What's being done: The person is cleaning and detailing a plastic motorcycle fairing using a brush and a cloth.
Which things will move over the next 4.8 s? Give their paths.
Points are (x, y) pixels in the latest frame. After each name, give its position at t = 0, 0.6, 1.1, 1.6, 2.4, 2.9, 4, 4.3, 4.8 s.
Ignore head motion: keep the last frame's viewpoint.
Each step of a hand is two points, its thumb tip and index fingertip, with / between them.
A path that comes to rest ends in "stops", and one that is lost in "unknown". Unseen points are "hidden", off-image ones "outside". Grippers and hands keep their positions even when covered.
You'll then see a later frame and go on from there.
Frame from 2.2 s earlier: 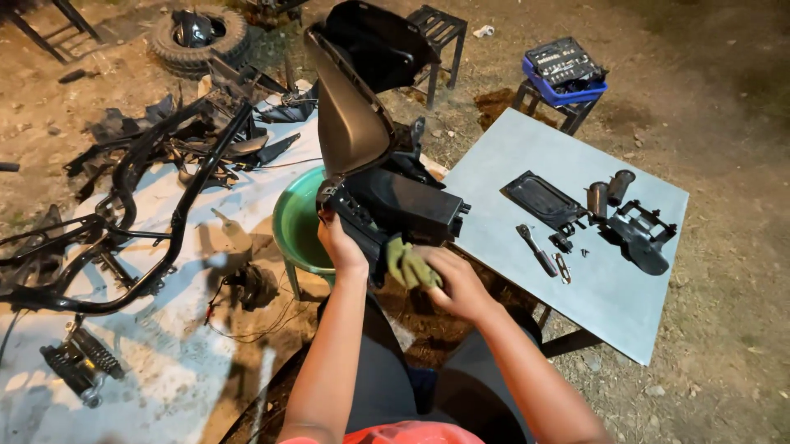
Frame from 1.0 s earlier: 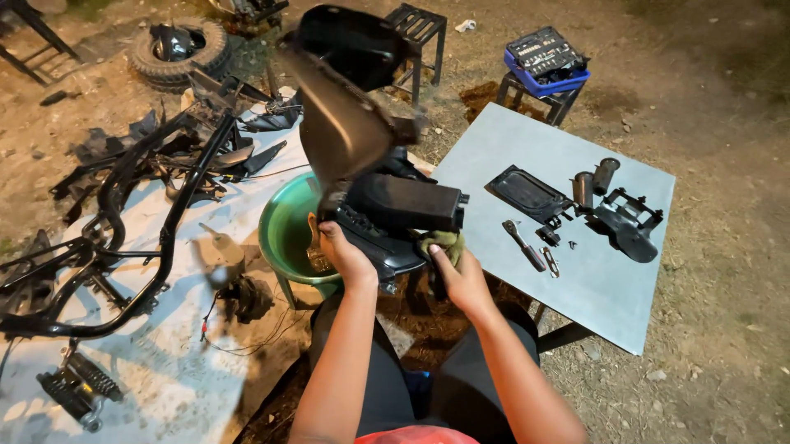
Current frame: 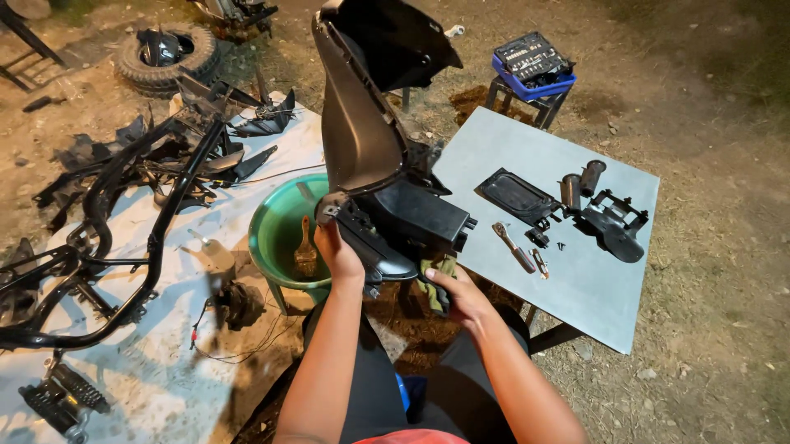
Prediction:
black plastic motorcycle fairing: (377, 154) (370, 153) (377, 164) (394, 172) (464, 213) (452, 202) (498, 198) (516, 205) (524, 194)
olive green cloth: (436, 279) (437, 285) (434, 291) (497, 224) hidden hidden hidden (484, 263) hidden
left hand: (331, 214)/(345, 204) (321, 223)/(331, 206) (330, 219)/(344, 209) (321, 235)/(336, 213) (388, 243)/(404, 233) (378, 240)/(387, 235) (403, 233)/(414, 202) (398, 223)/(423, 196) (399, 262)/(426, 253)
right hand: (428, 270)/(423, 270) (427, 279)/(421, 275) (446, 257)/(428, 260) (502, 239)/(501, 214) (450, 222)/(446, 209) (444, 250)/(442, 217) (465, 270)/(464, 257) (468, 271)/(453, 260) (482, 246)/(466, 239)

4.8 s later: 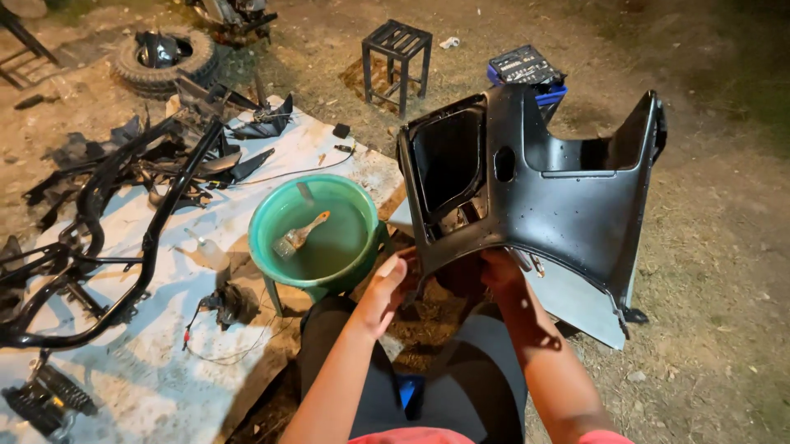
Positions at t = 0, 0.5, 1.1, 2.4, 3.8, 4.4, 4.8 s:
black plastic motorcycle fairing: (518, 197) (497, 208) (400, 180) (404, 185) (398, 182) (412, 193) (471, 193)
olive green cloth: hidden hidden (571, 262) (439, 237) (402, 256) (399, 253) (407, 200)
left hand: (397, 259)/(423, 251) (379, 235)/(407, 224) (308, 233)/(331, 229) (357, 230)/(367, 246) (360, 234)/(375, 240) (368, 235)/(384, 241) (396, 245)/(400, 237)
right hand: (478, 248)/(462, 241) (477, 235)/(462, 234) (594, 276)/(580, 249) (437, 263)/(452, 220) (408, 290)/(407, 246) (403, 292)/(403, 236) (404, 235)/(409, 174)

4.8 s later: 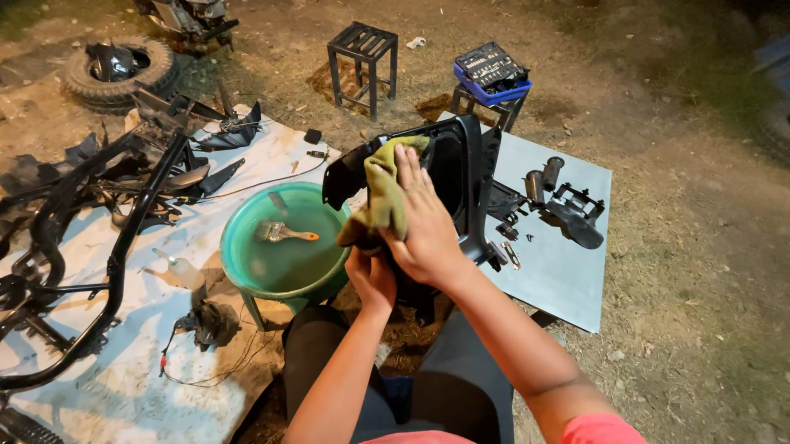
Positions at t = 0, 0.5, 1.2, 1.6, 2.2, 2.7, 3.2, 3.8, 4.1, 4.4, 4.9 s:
black plastic motorcycle fairing: (444, 185) (392, 211) (391, 204) (370, 187) (391, 205) (399, 203) (405, 196) (401, 191) (404, 187) (402, 201) (392, 207)
olive green cloth: (380, 195) (401, 152) (429, 109) (417, 176) (444, 117) (440, 128) (453, 126) (432, 123) (462, 104) (427, 127) (453, 142)
left hand: (375, 242)/(378, 234) (374, 229)/(379, 229) (353, 233)/(357, 236) (332, 235)/(345, 235) (340, 226)/(346, 248) (355, 210)/(353, 233) (373, 200)/(366, 219) (387, 198)/(368, 209) (393, 196)/(364, 217) (388, 212)/(368, 217) (370, 205)/(354, 220)
right hand: (380, 230)/(380, 169) (411, 169)/(431, 108) (438, 113)/(447, 75) (436, 189)/(430, 142) (452, 147)/(450, 94) (433, 142)/(437, 102) (438, 131)/(453, 90) (428, 139)/(436, 86) (448, 111)/(449, 102) (418, 135)/(423, 117) (454, 142)/(468, 127)

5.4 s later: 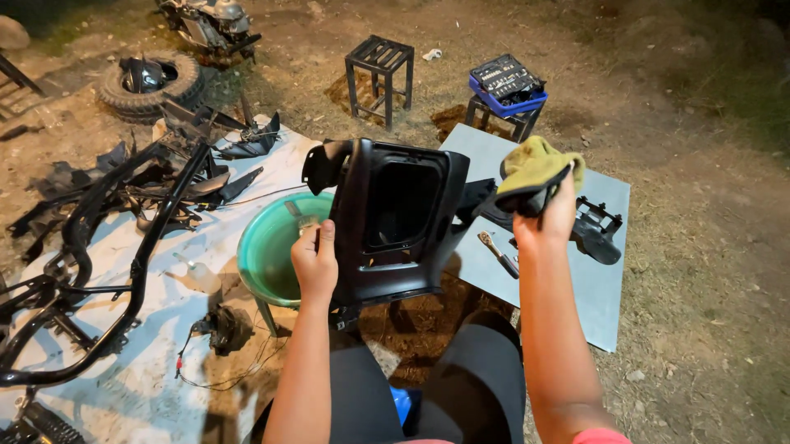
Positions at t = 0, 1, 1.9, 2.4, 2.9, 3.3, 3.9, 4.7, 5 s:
black plastic motorcycle fairing: (389, 222) (402, 236) (395, 232) (384, 236) (390, 241) (393, 248) (382, 244) (392, 233) (396, 224)
olive green cloth: (536, 174) (427, 230) (433, 227) (437, 225) (425, 240) (417, 250) (405, 265) (426, 260) (408, 252)
left hand: (331, 221)/(327, 246) (368, 231)/(373, 244) (360, 232)/(347, 257) (333, 234)/(327, 256) (355, 240)/(344, 261) (361, 245)/(350, 266) (345, 242)/(336, 266) (347, 231)/(338, 253) (358, 228)/(352, 247)
right hand: (570, 162)/(547, 147) (432, 274)/(418, 238) (421, 297)/(404, 262) (449, 257)/(443, 243) (403, 287)/(432, 271) (421, 311)/(406, 285) (419, 281)/(407, 265) (461, 265)/(414, 259) (424, 267)/(413, 237)

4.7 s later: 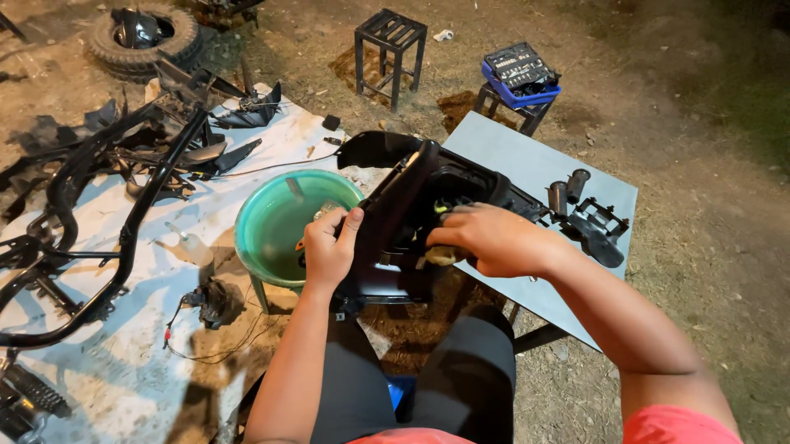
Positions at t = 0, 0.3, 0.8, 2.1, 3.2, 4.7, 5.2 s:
black plastic motorcycle fairing: (407, 216) (413, 206) (418, 198) (420, 176) (424, 183) (431, 187) (436, 195)
olive green cloth: (442, 247) (425, 236) (430, 235) (425, 222) (437, 204) hidden hidden
left hand: (361, 210)/(349, 231) (373, 207)/(364, 226) (367, 202)/(357, 225) (360, 184)/(353, 212) (375, 189)/(370, 210) (380, 192)/(373, 219) (387, 189)/(378, 213)
right hand: (478, 255)/(430, 245) (440, 253)/(431, 221) (434, 251)/(424, 223) (435, 243)/(421, 202) (447, 209)/(435, 183) (451, 210)/(440, 181) (434, 218)/(424, 200)

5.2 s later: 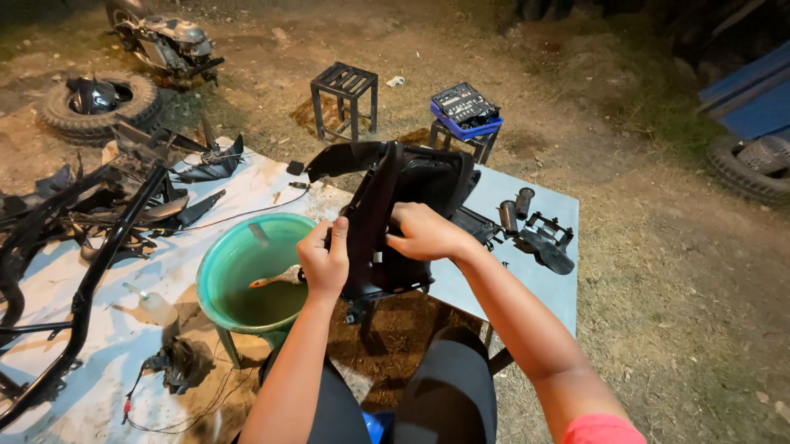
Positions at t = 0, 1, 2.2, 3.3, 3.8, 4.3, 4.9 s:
left hand: (342, 216)/(337, 239) (347, 217)/(339, 239) (345, 221)/(334, 245) (339, 220)/(330, 244) (342, 222)/(333, 246) (335, 222)/(322, 249) (302, 221)/(307, 241)
right hand: (390, 238)/(379, 222) (398, 242)/(393, 233) (401, 253)/(392, 241) (393, 263)/(392, 245) (397, 270)/(401, 249) (382, 269)/(391, 249) (410, 266)/(394, 253)

